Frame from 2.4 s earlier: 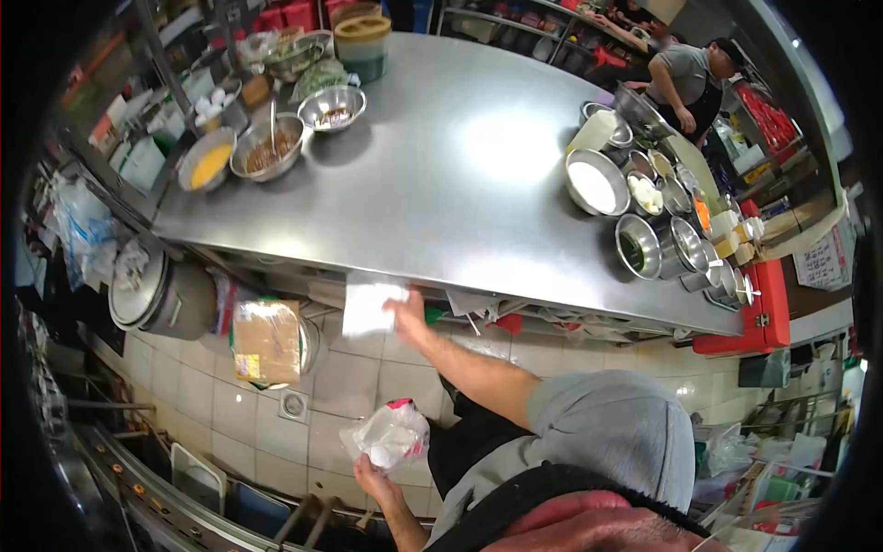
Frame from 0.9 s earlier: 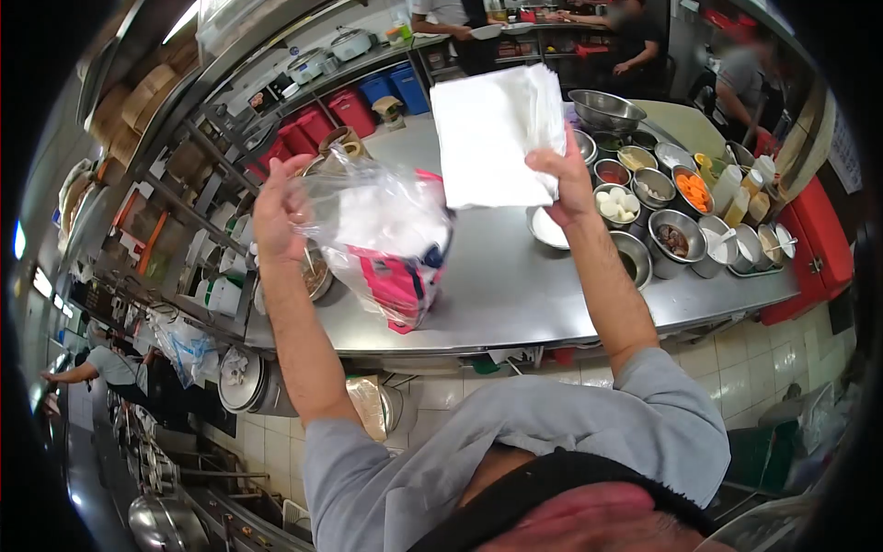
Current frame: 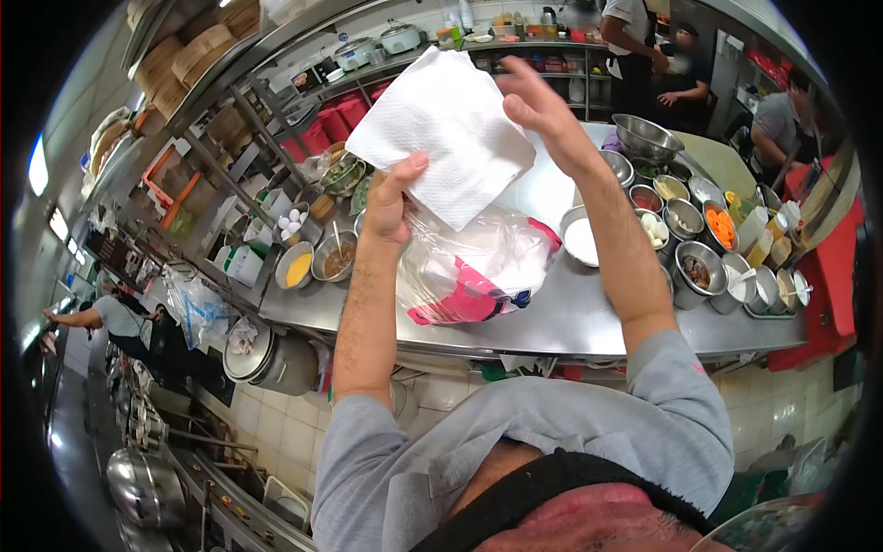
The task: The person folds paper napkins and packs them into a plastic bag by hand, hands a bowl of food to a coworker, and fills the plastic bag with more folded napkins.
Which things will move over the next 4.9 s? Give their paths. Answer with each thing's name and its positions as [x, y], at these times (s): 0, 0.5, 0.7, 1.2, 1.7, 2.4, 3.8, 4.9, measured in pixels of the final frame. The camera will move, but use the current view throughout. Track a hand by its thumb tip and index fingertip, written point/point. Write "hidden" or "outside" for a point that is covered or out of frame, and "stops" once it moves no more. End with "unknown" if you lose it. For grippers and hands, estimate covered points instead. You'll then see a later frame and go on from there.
stack of white paper napkins: [441, 135] [467, 140] [476, 141] [475, 122] [521, 124] [622, 179] [471, 198] [487, 227]
clear plastic napkin bag with pink label: [476, 266] [476, 266] [476, 266] [476, 266] [480, 283] [479, 284] [425, 291] [482, 283]
left hand: [422, 157]/[430, 136] [470, 150]/[455, 124] [467, 154]/[458, 131] [498, 159]/[474, 126] [506, 223]/[491, 153] [463, 203]/[477, 196] [452, 233]/[455, 182] [498, 247]/[482, 179]
right hand: [504, 101]/[508, 62] [486, 151]/[494, 96] [496, 150]/[499, 104] [453, 189]/[500, 104] [489, 169]/[513, 113] [645, 174]/[603, 139] [484, 215]/[470, 166] [519, 224]/[502, 211]

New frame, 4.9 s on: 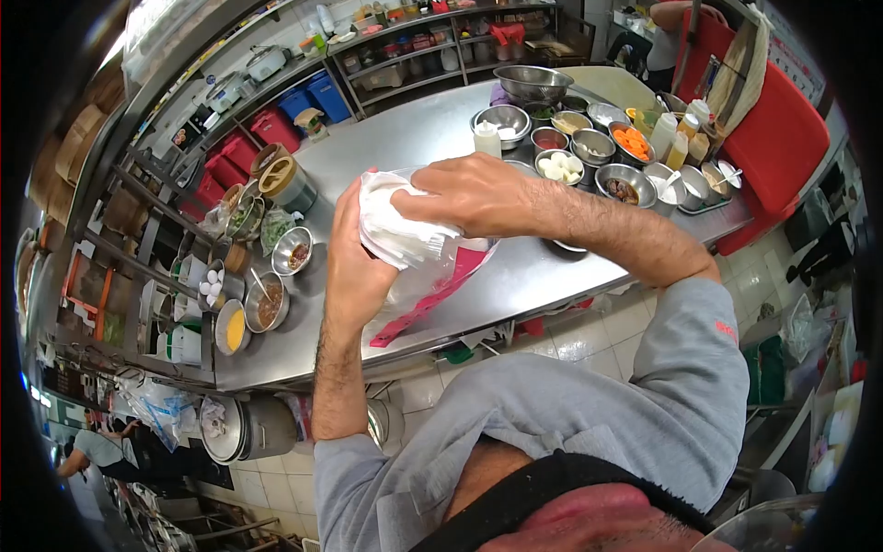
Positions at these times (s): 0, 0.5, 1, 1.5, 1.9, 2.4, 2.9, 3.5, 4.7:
stack of white paper napkins: [403, 221] [427, 237] [433, 217] hidden hidden hidden hidden hidden hidden
clear plastic napkin bag with pink label: [421, 283] [468, 274] [470, 277] [453, 222] [456, 228] [461, 221] [483, 229] [478, 218] [456, 238]
left hand: [421, 237]/[382, 173] [436, 245]/[421, 188] [427, 231]/[431, 164] [374, 124]/[352, 83] [328, 175]/[332, 151] [358, 146]/[369, 134] [392, 207]/[422, 189] [386, 199]/[423, 184] [455, 191]/[463, 163]
right hand: [436, 205]/[413, 198] [449, 231]/[438, 222] [465, 232]/[462, 226] [444, 149]/[414, 135] [430, 165]/[406, 156] [464, 142]/[452, 146] [484, 156]/[477, 139] [507, 115]/[477, 94] [513, 179]/[501, 132]

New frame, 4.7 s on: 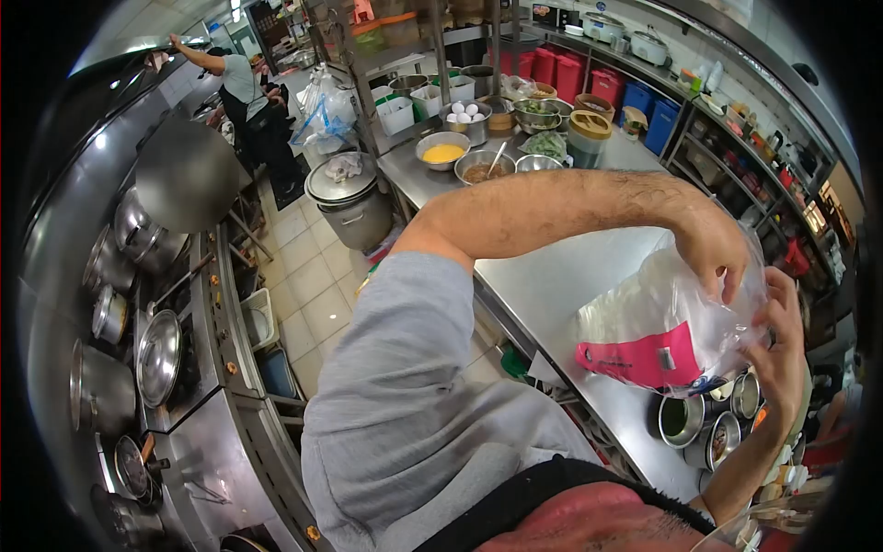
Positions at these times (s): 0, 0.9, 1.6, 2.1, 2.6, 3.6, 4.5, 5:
clear plastic napkin bag with pink label: [669, 324] [668, 341] [671, 349] [616, 427] [526, 512] [500, 536] [417, 402] [413, 411]
left hand: [703, 306]/[719, 299] [723, 307]/[734, 289] [744, 315]/[750, 276] unknown
right hand: [733, 347]/[757, 319] [761, 304]/[763, 305] [732, 327]/[730, 317] unknown

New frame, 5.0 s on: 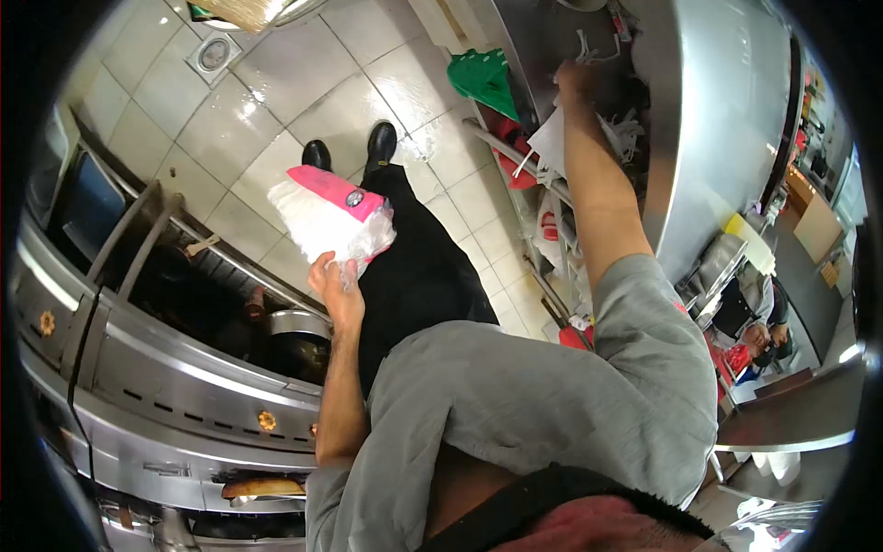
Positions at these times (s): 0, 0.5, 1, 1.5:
clear plastic napkin bag with pink label: [333, 217] [381, 176] [374, 180] [458, 165]
bunch of white tie strips: [596, 48] [611, 36] [610, 47] [581, 189]
left hand: [352, 260]/[345, 264] [385, 243]/[379, 235] [362, 215]/[362, 223] [347, 299]/[354, 239]
right hand: [562, 60]/[575, 61] [599, 58]/[610, 63] [602, 67]/[607, 64] [560, 194]/[561, 181]

